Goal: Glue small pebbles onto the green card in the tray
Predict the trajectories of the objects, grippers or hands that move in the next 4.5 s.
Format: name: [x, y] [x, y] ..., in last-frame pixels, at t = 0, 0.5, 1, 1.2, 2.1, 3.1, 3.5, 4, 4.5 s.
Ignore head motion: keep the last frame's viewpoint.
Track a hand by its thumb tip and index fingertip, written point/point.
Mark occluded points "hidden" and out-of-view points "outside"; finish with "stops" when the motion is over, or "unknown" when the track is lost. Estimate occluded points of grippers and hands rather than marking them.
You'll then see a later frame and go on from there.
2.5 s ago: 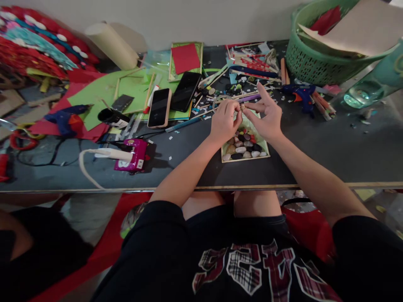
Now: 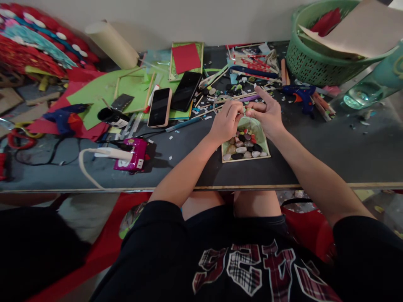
small pale pebble: [246, 110] [254, 101] [248, 104] [245, 108] [244, 109] [249, 125] stops
left hand: [241, 116]/[243, 114] [226, 101]/[224, 101] [222, 101]/[219, 97] [243, 114]/[241, 104] [238, 109]/[236, 111] [220, 99]/[217, 98] [225, 101]/[219, 106] [226, 102]/[222, 107] [224, 101]/[221, 102]
right hand: [244, 113]/[250, 85] [254, 102]/[256, 83] [249, 107]/[252, 91] [246, 109]/[249, 96] [243, 108]/[244, 98] [248, 129]/[242, 115] [250, 122]/[245, 113] [249, 125]/[244, 116] [248, 126]/[244, 117]

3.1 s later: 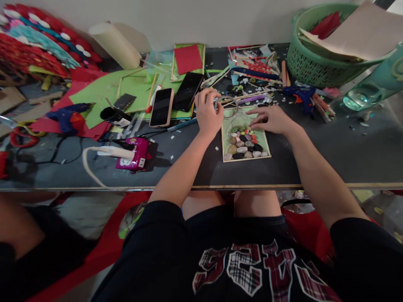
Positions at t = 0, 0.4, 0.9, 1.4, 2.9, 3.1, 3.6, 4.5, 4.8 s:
left hand: [222, 100]/[219, 99] [226, 102]/[220, 106] [228, 102]/[223, 107] [226, 101]/[222, 103] [230, 105]/[228, 105] [230, 106]/[229, 104] [232, 108]/[231, 108] [231, 108]/[231, 111] [234, 109]/[232, 112]

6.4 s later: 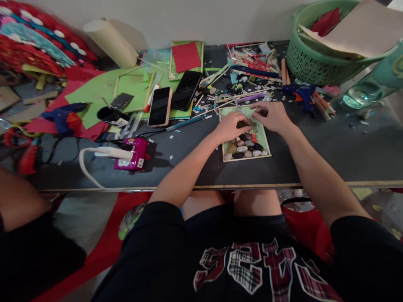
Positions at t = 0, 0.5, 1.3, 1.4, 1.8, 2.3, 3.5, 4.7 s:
small pale pebble: [250, 117] [251, 114] [248, 112] [247, 112] [246, 107] [246, 109] [246, 114] [245, 112]
left hand: [250, 128]/[250, 127] [248, 111]/[248, 115] [247, 113]/[249, 110] [248, 114]/[249, 110] [247, 109]/[246, 106] [248, 111]/[247, 107] [246, 118]/[252, 113] [248, 114]/[248, 112]
right hand: [253, 115]/[249, 110] [250, 117]/[245, 111] [246, 113]/[245, 100] [246, 113]/[244, 100] [249, 107]/[248, 109] [246, 110]/[246, 111] [244, 116]/[246, 108] [242, 115]/[245, 114]

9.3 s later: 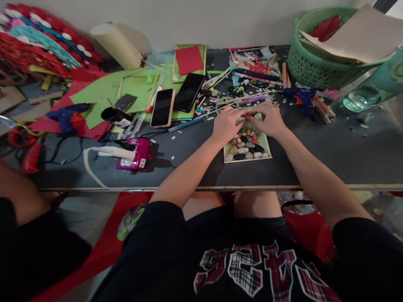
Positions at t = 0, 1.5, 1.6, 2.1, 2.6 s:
small pale pebble: [245, 117] [251, 129] [250, 128] stops
right hand: [248, 117]/[246, 117] [250, 130]/[253, 129] [250, 129]/[252, 128] [244, 129]/[253, 129] [247, 126]/[251, 126]

